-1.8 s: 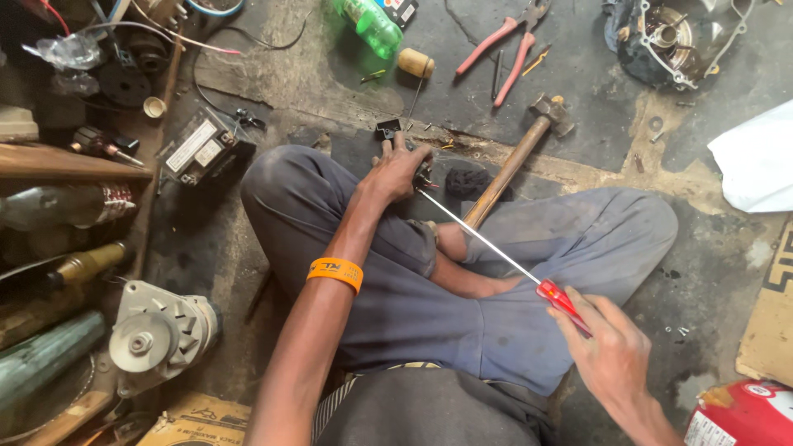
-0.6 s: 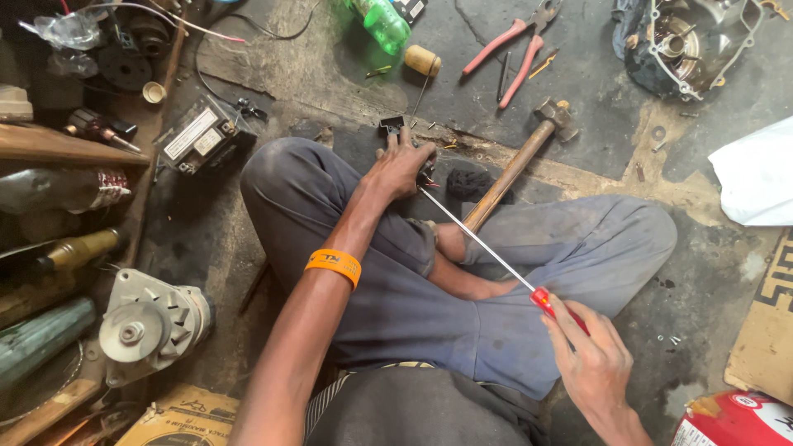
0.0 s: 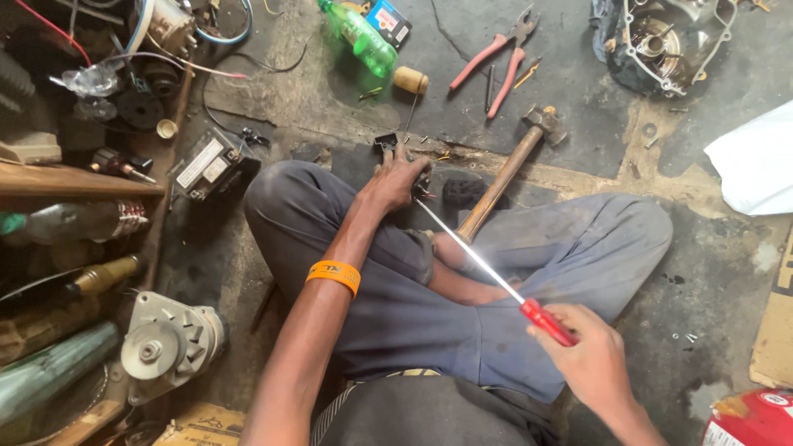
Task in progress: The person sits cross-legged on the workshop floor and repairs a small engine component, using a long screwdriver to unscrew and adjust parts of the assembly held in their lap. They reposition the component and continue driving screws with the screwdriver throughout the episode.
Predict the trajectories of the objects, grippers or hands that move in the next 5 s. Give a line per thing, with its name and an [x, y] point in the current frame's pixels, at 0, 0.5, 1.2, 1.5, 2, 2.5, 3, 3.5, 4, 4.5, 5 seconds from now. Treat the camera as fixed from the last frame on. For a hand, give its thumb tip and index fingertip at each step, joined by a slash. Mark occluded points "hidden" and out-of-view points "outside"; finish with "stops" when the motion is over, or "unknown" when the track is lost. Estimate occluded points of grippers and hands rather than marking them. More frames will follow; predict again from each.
long red-handled screwdriver: [496, 275] [498, 285] [508, 277] [506, 287] [506, 277] [520, 274] [513, 291] [511, 273] [511, 287] [514, 298] [531, 298]
small dark engine component: [414, 182] [420, 183] [425, 191] [423, 193] [422, 186] [428, 191] [424, 196] [426, 192] [427, 192] [431, 205] [439, 205]
left hand: [410, 192]/[427, 169] [421, 196]/[436, 168] [417, 197]/[439, 177] [421, 189]/[442, 174] [425, 201]/[439, 167] [420, 196]/[439, 173] [417, 197]/[438, 176] [418, 202]/[439, 176] [421, 197]/[443, 173] [425, 215]/[445, 188] [426, 210]/[449, 188]
right hand: [534, 328]/[545, 306] [552, 322]/[521, 334] [553, 331]/[550, 301] [563, 325]/[542, 326] [549, 332]/[554, 304] [573, 324]/[572, 294] [579, 326]/[553, 336] [556, 330]/[558, 300] [570, 330]/[549, 330] [555, 363]/[566, 339] [586, 347]/[578, 325]

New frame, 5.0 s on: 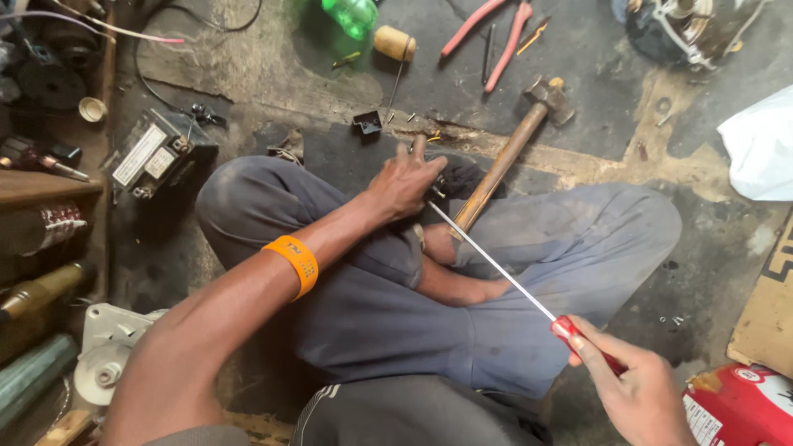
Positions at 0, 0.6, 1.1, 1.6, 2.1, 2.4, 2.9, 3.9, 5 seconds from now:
long red-handled screwdriver: [525, 291] [516, 285] [509, 292] [503, 287] [513, 290] [506, 302] [516, 284] [507, 289] [515, 302]
right hand: [580, 345]/[572, 319] [562, 351]/[571, 326] [572, 343]/[554, 339] [544, 357]/[551, 335] [559, 352]/[554, 316] [562, 347]/[522, 349] [562, 349]/[569, 318] [562, 351]/[558, 334] [555, 372]/[562, 340]

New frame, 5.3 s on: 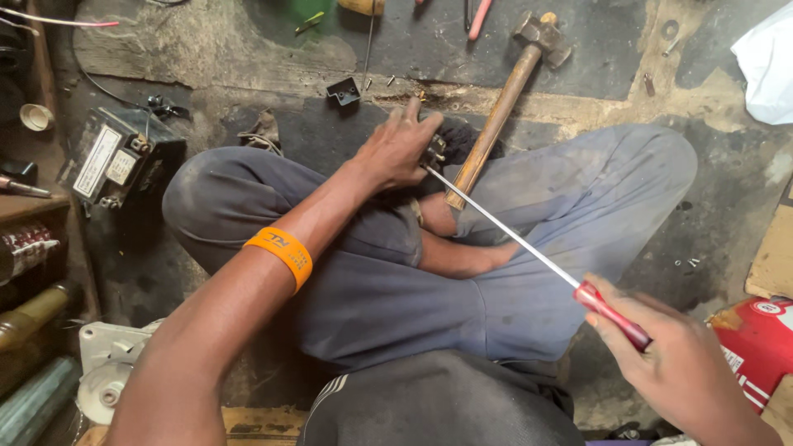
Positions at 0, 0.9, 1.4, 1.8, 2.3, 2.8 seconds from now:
long red-handled screwdriver: [537, 254] [519, 280] [528, 265] [508, 282] [516, 269] [515, 284]
right hand: [592, 323]/[590, 284] [565, 333]/[554, 322] [584, 326]/[575, 295] [559, 332]/[537, 326] [568, 334]/[572, 301] [574, 329]/[555, 349]

